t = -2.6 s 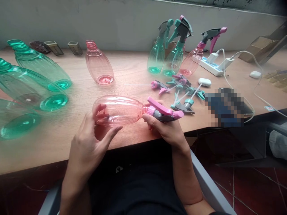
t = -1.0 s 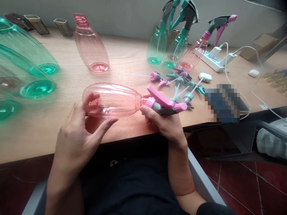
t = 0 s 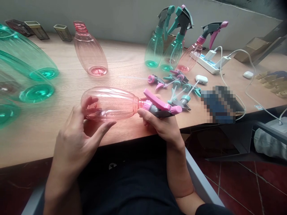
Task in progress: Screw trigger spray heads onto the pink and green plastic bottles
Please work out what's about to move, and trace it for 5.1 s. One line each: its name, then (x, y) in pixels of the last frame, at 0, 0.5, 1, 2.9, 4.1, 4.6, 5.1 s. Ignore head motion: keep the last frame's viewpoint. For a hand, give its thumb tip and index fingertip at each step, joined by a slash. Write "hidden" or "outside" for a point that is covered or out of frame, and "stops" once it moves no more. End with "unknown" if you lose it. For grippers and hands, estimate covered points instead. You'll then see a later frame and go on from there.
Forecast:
left hand: (114, 122)/(95, 97) (113, 122)/(94, 97) (114, 122)/(95, 97) (101, 119)/(77, 91) (99, 117)/(89, 105) (101, 117)/(89, 103) (100, 117)/(87, 102)
right hand: (136, 111)/(142, 103) (137, 112)/(142, 102) (137, 111)/(141, 102) (134, 113)/(139, 110) (134, 113)/(141, 107) stops

